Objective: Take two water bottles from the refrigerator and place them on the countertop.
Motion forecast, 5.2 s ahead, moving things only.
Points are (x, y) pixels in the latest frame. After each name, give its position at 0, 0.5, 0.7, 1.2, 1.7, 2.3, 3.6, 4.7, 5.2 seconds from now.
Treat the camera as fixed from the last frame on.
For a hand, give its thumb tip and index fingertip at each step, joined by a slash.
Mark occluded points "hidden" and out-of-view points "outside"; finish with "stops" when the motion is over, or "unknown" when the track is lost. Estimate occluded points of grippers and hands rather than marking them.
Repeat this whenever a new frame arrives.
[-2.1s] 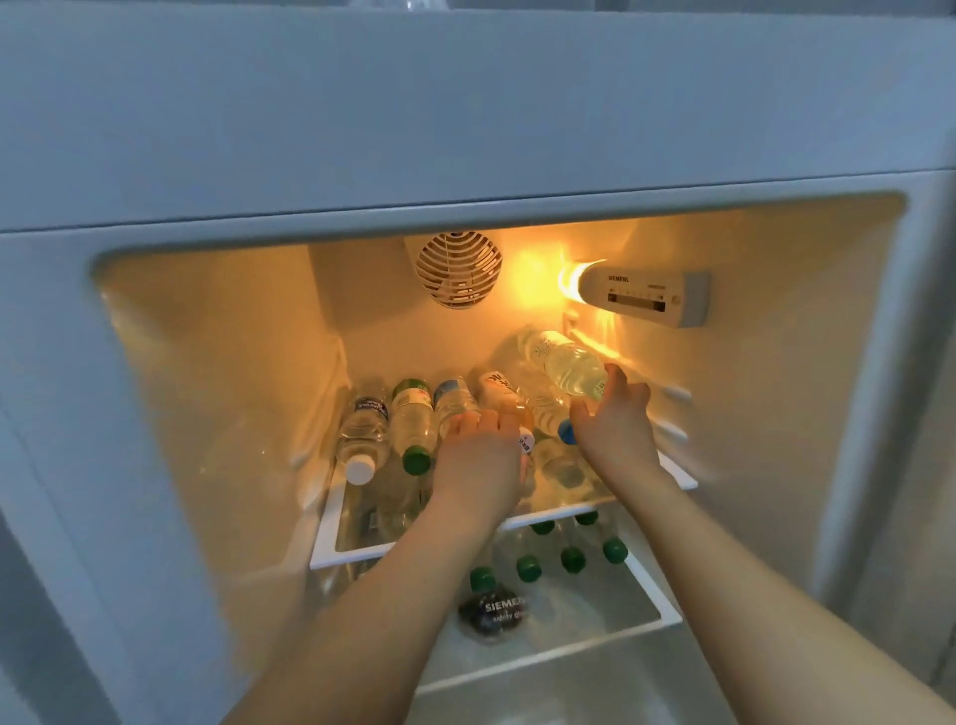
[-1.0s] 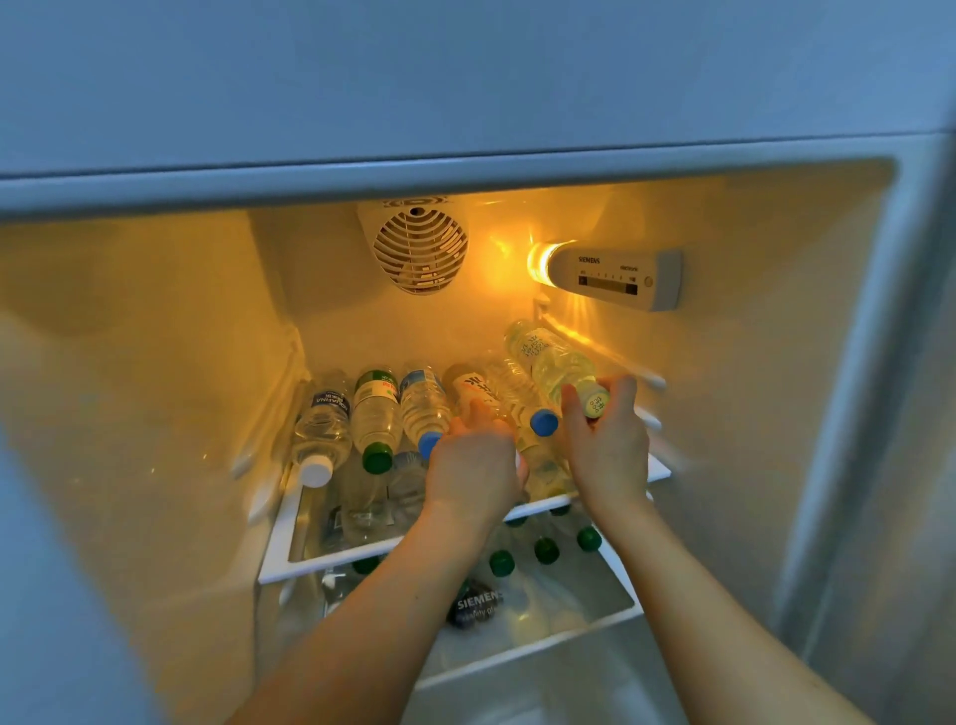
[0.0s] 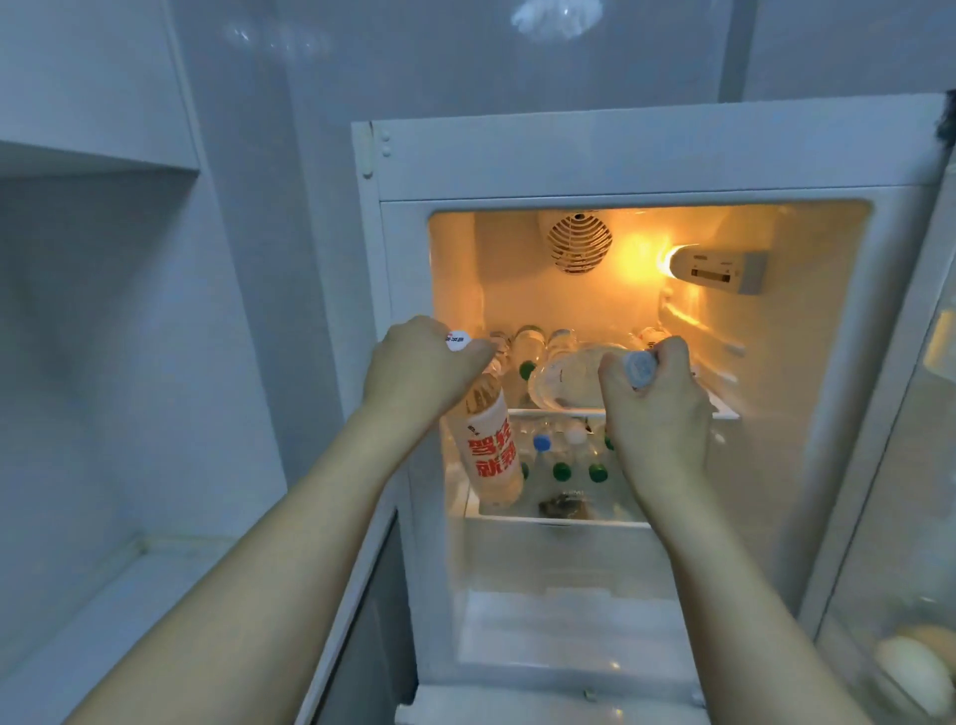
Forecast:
amber drink bottle with white cap and red lettering: (485, 433) (245, 702) outside outside hidden hidden hidden hidden hidden
pale blue water bottle with light blue cap: (580, 380) (361, 671) outside outside hidden hidden hidden hidden hidden
left hand: (477, 348)/(444, 367) (249, 588)/(195, 624) outside outside unknown
right hand: (617, 352)/(641, 361) (375, 568)/(405, 574) (283, 709)/(317, 699) outside outside unknown

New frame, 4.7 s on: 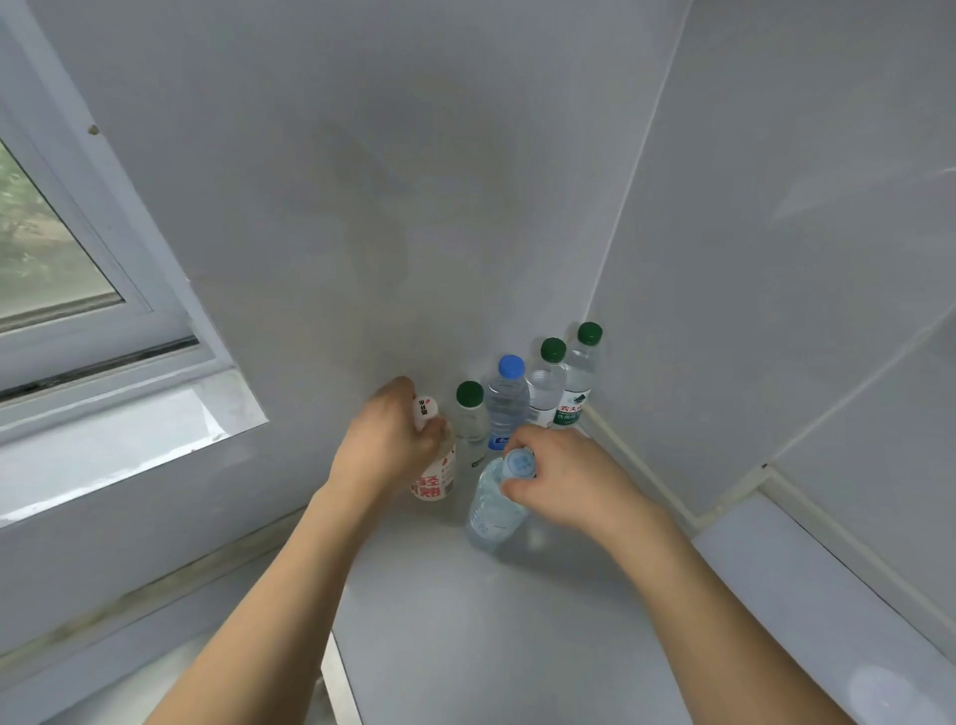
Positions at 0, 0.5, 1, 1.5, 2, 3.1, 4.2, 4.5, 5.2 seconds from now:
pale blue water bottle with light blue cap: (497, 502) (482, 499) (447, 512) (367, 504) (367, 474) (382, 487) hidden hidden hidden
left hand: (437, 411)/(407, 415) (429, 409)/(406, 408) (381, 511)/(367, 475) (393, 531)/(374, 518) (395, 508)/(371, 487) (622, 590)/(602, 539) unknown
right hand: (509, 480)/(509, 459) (493, 475)/(495, 458) (452, 484)/(453, 464) (360, 480)/(361, 459) (366, 449)/(359, 418) (724, 653)/(733, 574) unknown

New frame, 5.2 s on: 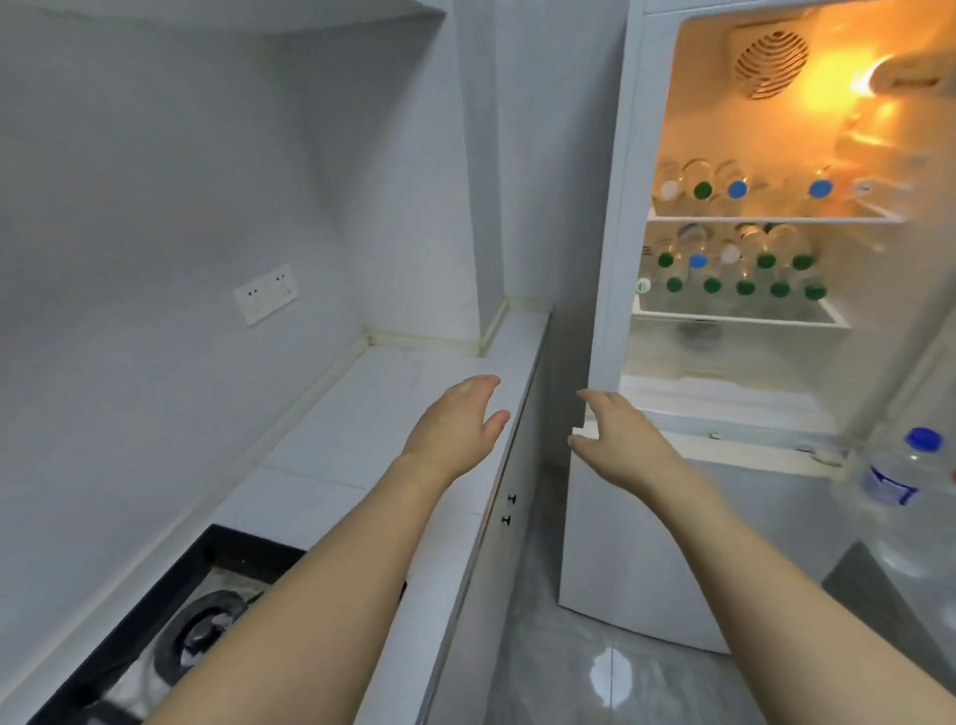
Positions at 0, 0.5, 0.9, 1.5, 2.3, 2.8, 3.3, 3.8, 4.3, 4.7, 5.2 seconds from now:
green-capped water bottle with green and white label: (699, 179) (699, 179) (699, 179) (699, 179) (699, 175) (726, 163) (654, 226) (478, 438) outside hidden hidden
blue-capped water bottle with blue label: (732, 179) (732, 179) (732, 179) (732, 179) (747, 167) (787, 159) (739, 207) (543, 405) outside outside hidden
left hand: (504, 406)/(495, 370) (664, 271)/(653, 252) (702, 196)/(694, 190) (696, 201)/(679, 186) (694, 212)/(677, 199) (747, 130)/(726, 136) (672, 139)/(650, 151) (467, 376)/(444, 401) outside unknown
right hand: (574, 433)/(582, 386) (706, 297)/(714, 268) (744, 200)/(749, 192) (723, 191)/(749, 178) (746, 165)/(773, 150) (822, 126)/(820, 133) (759, 143)/(765, 151) (533, 352)/(546, 352) outside/(237, 712) outside unknown

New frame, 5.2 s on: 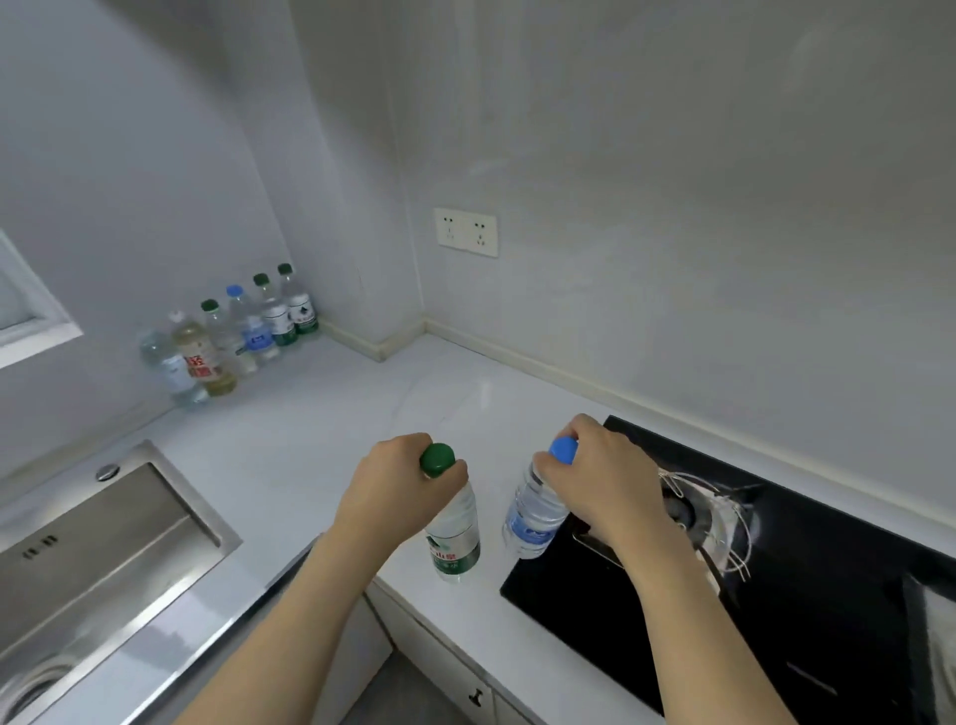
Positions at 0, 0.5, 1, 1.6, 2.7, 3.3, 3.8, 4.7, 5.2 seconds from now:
green-capped water bottle with green and white label: (450, 517) (422, 436) (321, 350) (270, 314) (281, 304) (284, 311) (284, 311) hidden hidden
blue-capped water bottle with blue label: (538, 507) (489, 432) (370, 346) (306, 308) (299, 290) (303, 295) (303, 295) hidden hidden
left hand: (456, 457)/(418, 474) (418, 400)/(389, 406) (324, 332)/(300, 336) (273, 302)/(261, 305) (281, 287)/(274, 288) (348, 311)/(344, 296) (468, 330)/(472, 306) outside unknown
right hand: (546, 448)/(566, 445) (483, 390)/(500, 389) (369, 320)/(380, 318) (301, 286)/(309, 284) (295, 278)/(299, 259) (379, 316)/(397, 298) (505, 360)/(533, 340) unknown

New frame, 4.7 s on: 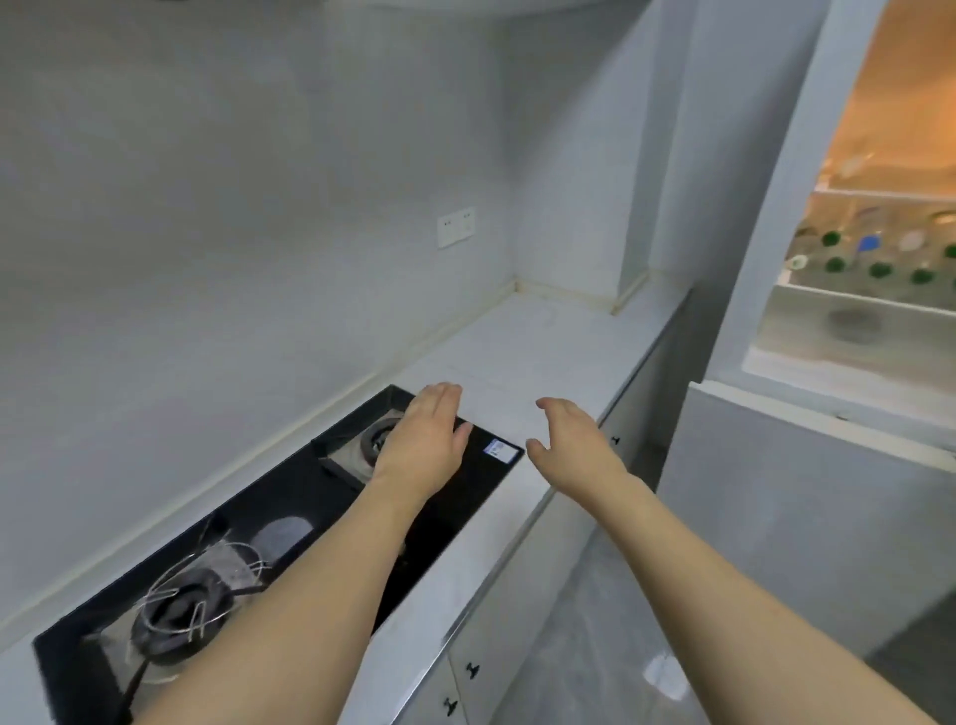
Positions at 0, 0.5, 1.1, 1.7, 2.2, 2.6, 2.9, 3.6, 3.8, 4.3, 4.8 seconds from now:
white-capped water bottle with dark blue label: (853, 161) (853, 161) (853, 161) (853, 161) (885, 154) (888, 154) (891, 151) (915, 145) (891, 145) (742, 251) (618, 348)
clear unlabelled ribbed bottle with blue cap: hidden outside outside outside outside outside outside outside outside (851, 226) (663, 319)
left hand: (467, 417)/(454, 380) (643, 340)/(638, 316) (830, 248)/(833, 228) (903, 165)/(882, 157) (899, 155)/(873, 170) (907, 154)/(875, 176) (909, 153)/(879, 176) (910, 121)/(901, 137) (887, 105)/(871, 126) (780, 175)/(755, 190) (621, 303)/(601, 309)
right hand: (534, 436)/(544, 396) (702, 365)/(715, 344) (870, 262)/(882, 244) outside outside outside outside outside outside (872, 138)/(895, 145) (662, 281)/(674, 281)

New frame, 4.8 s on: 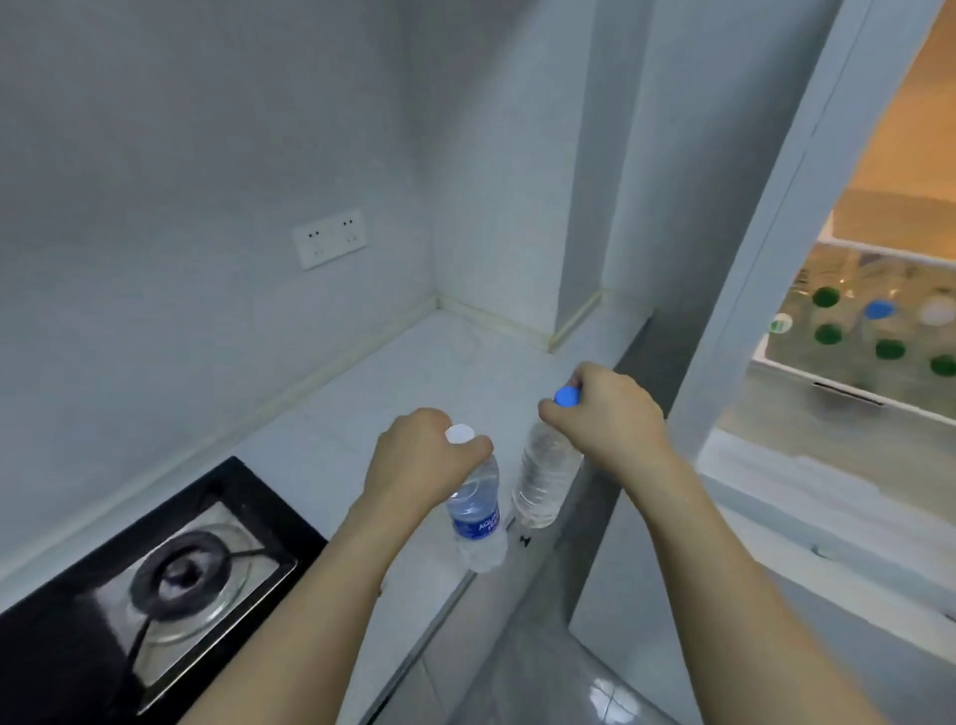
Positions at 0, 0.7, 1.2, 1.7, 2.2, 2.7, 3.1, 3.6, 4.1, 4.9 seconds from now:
white-capped water bottle with dark blue label: (475, 505) outside hidden hidden hidden hidden hidden hidden hidden hidden
clear unlabelled ribbed bottle with blue cap: (548, 465) (277, 664) outside hidden hidden hidden hidden hidden hidden hidden
left hand: (478, 437)/(441, 452) outside unknown
right hand: (550, 400)/(571, 398) (243, 624)/(260, 601) outside unknown

